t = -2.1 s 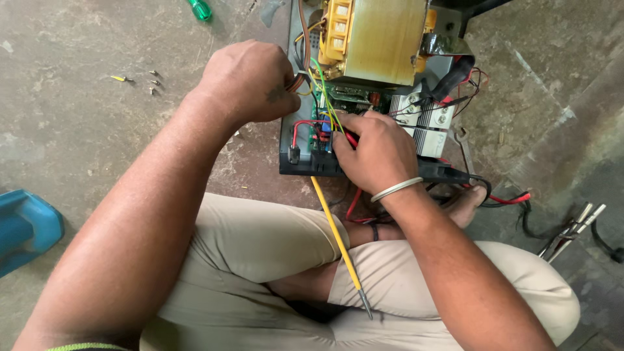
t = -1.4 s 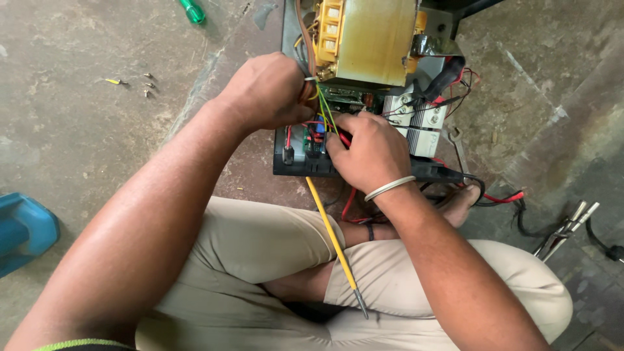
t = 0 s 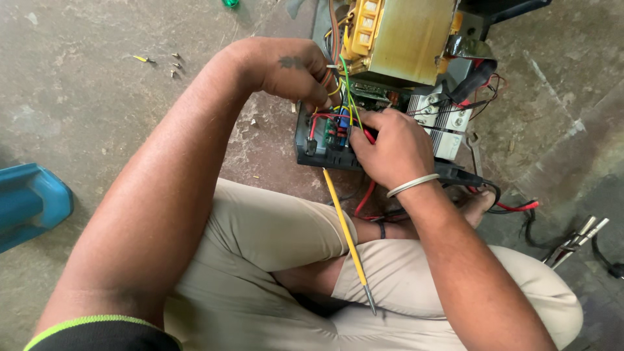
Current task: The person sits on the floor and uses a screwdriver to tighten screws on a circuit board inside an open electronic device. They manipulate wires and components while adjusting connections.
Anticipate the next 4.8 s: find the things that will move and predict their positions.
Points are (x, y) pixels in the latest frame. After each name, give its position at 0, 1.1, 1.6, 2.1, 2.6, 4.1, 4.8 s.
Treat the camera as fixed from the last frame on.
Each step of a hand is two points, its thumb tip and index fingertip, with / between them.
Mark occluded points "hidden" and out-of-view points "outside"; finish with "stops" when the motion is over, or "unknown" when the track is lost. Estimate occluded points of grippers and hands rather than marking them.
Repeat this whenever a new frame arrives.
bundle of colored transformer wires: (332, 74) (340, 74) (354, 76) (357, 75) (344, 76) (332, 77) (333, 74)
left hand: (323, 108)/(325, 108) (320, 97)/(322, 93) (324, 105)/(328, 97) (330, 106)/(333, 98) (325, 109)/(326, 101) (321, 109)/(319, 102) (328, 111)/(325, 104)

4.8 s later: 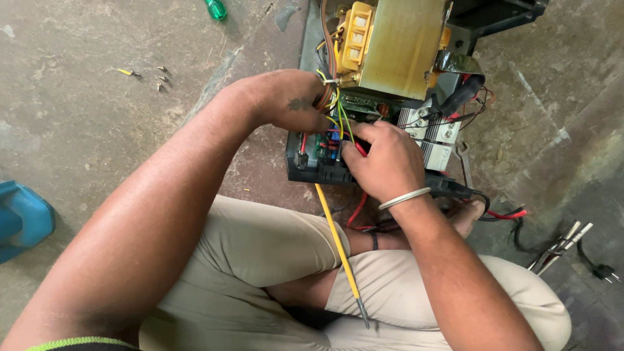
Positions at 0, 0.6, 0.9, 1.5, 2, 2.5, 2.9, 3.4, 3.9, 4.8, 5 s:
left hand: (324, 128)/(321, 120) (317, 141)/(314, 123) (321, 144)/(317, 122) (318, 147)/(310, 128) (318, 154)/(324, 125) (321, 150)/(323, 128) (326, 148)/(324, 128) (320, 151)/(335, 134) (317, 154)/(322, 136) (328, 143)/(324, 134) (325, 143)/(317, 126)
right hand: (346, 147)/(350, 134) (347, 145)/(347, 125) (346, 146)/(348, 128) (346, 145)/(348, 131) (343, 147)/(348, 131) (345, 151)/(348, 136) (347, 151)/(351, 138) (347, 159)/(346, 128) (401, 144)/(395, 112) (411, 138)/(399, 126) (413, 134)/(404, 119)

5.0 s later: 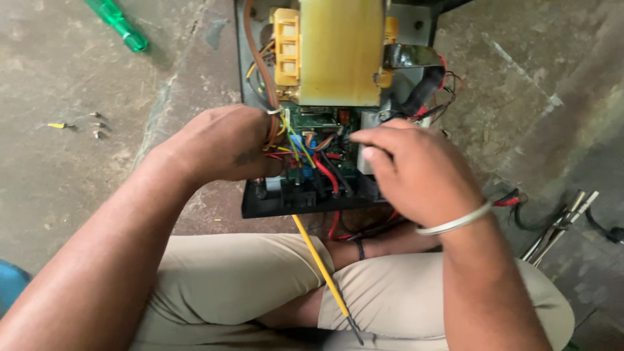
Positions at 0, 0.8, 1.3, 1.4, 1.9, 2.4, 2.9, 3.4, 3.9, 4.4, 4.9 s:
green screwdriver handle: (114, 20) (114, 20) (114, 20) (114, 20) (114, 20) (114, 20) outside (170, 56) (189, 140) (235, 146) (530, 68)
yellow screwdriver shaft: (324, 272) (324, 272) (324, 272) (324, 272) (324, 272) (324, 272) (310, 241) (330, 265) (318, 298) (330, 275) (435, 170)
bundle of colored transformer wires: (274, 121) (261, 119) (257, 107) stops
left hand: (280, 172)/(271, 153) (275, 178)/(272, 153) (256, 150)/(243, 121) (253, 147)/(232, 123) (215, 218)/(232, 210) (254, 215)/(267, 205) (151, 22)/(126, 1) (166, 64)/(177, 60) (193, 153)/(202, 125) (255, 182)/(260, 134) (438, 239)/(464, 93)
right hand: (367, 150)/(356, 135) (421, 134)/(412, 118) (537, 115)/(539, 106) (496, 150)/(498, 140) outside outside (304, 260)/(313, 236) (345, 298)/(330, 269) (332, 325)/(325, 286) (344, 302)/(338, 268) (418, 212)/(417, 188)

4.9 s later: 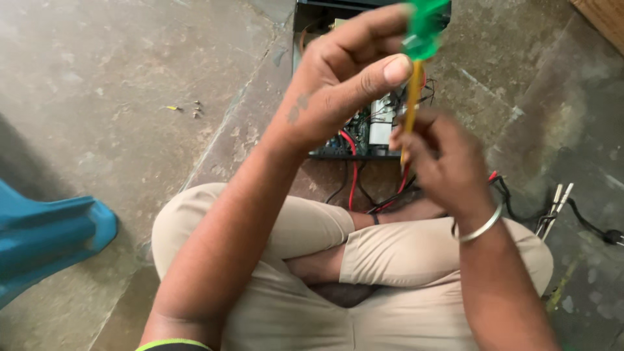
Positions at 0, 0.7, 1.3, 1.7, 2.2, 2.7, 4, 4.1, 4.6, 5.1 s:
green screwdriver handle: (426, 21) (494, 60) (483, 68) (476, 74) (456, 68) hidden (478, 53) (469, 48) (447, 65) (452, 61)
yellow screwdriver shaft: (411, 105) (397, 102) (396, 101) (393, 102) (389, 99) (393, 95) (395, 78) (388, 78) (384, 91) (387, 91)
left hand: (387, 71)/(399, 30) (356, 114)/(365, 102) (358, 115)/(363, 103) (358, 116)/(364, 102) (367, 116)/(371, 104) (385, 102)/(402, 84) (419, 102)/(417, 23) (386, 110)/(397, 49) (393, 110)/(381, 101) (386, 111)/(377, 89)
right hand: (406, 138)/(404, 123) (379, 109)/(377, 101) (377, 107)/(375, 101) (377, 108)/(374, 101) (402, 93)/(418, 48) (500, 73)/(457, 108) (510, 49)/(479, 49) (510, 47)/(481, 43) (476, 86)/(449, 57) (489, 80)/(448, 61)

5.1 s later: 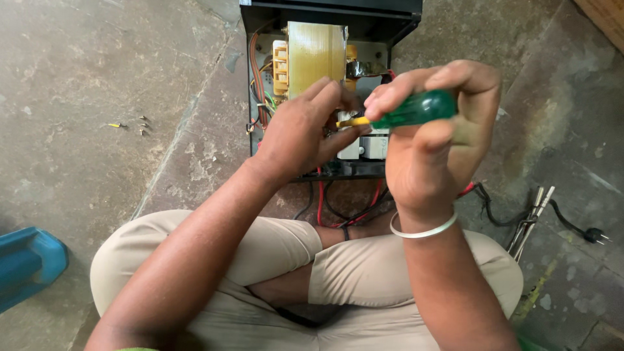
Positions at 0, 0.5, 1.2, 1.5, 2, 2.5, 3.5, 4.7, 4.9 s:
green screwdriver handle: (417, 109) (414, 111) (412, 114) (406, 111) (416, 114) (433, 119) (445, 109) (435, 122) (429, 124)
yellow screwdriver shaft: (353, 122) (352, 125) (346, 127) (340, 126) (351, 126) (351, 128) (360, 124) (354, 148) (351, 147)
left hand: (357, 132)/(347, 107) (352, 137)/(355, 115) (350, 141)/(346, 119) (355, 134)/(339, 111) (351, 138)/(352, 117) (319, 129)/(321, 126) (321, 118)/(318, 120) (343, 158)/(349, 141) (341, 156)/(348, 143)
right hand: (456, 146)/(416, 99) (468, 128)/(414, 92) (470, 130)/(412, 96) (442, 143)/(401, 100) (472, 119)/(413, 88) (505, 100)/(410, 121) (534, 110)/(424, 102) (511, 137)/(395, 133) (499, 134)/(390, 133)

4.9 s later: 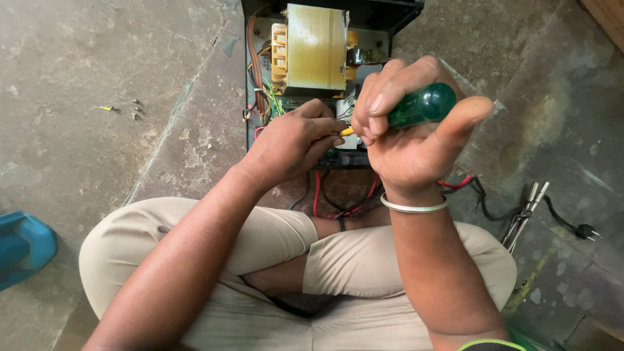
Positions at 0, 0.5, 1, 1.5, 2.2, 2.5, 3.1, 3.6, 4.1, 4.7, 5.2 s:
green screwdriver handle: (424, 105) (421, 132) (404, 155) (427, 169) (437, 156) (434, 151) (426, 141) (404, 138) (397, 139) (419, 142) (422, 137)
yellow screwdriver shaft: (346, 132) (354, 140) (352, 146) (354, 150) (330, 133) (313, 122) (354, 140) (336, 138) (331, 137) (346, 139) (352, 138)
left hand: (337, 142)/(344, 129) (334, 145)/(343, 135) (333, 146)/(344, 136) (336, 150)/(345, 140) (475, 216)/(443, 129) (469, 225)/(414, 124) (352, 153)/(352, 139) (354, 154)/(351, 135) (352, 152)/(340, 128) (348, 156)/(350, 136) (345, 154)/(351, 134)
right hand: (494, 114)/(384, 116) (464, 145)/(401, 128) (430, 164)/(408, 142) (446, 158)/(412, 167) (438, 151)/(399, 157) (446, 152)/(401, 155) (521, 169)/(413, 136) (466, 170)/(403, 116) (458, 155)/(392, 127) (479, 130)/(397, 136) (494, 123)/(397, 113)

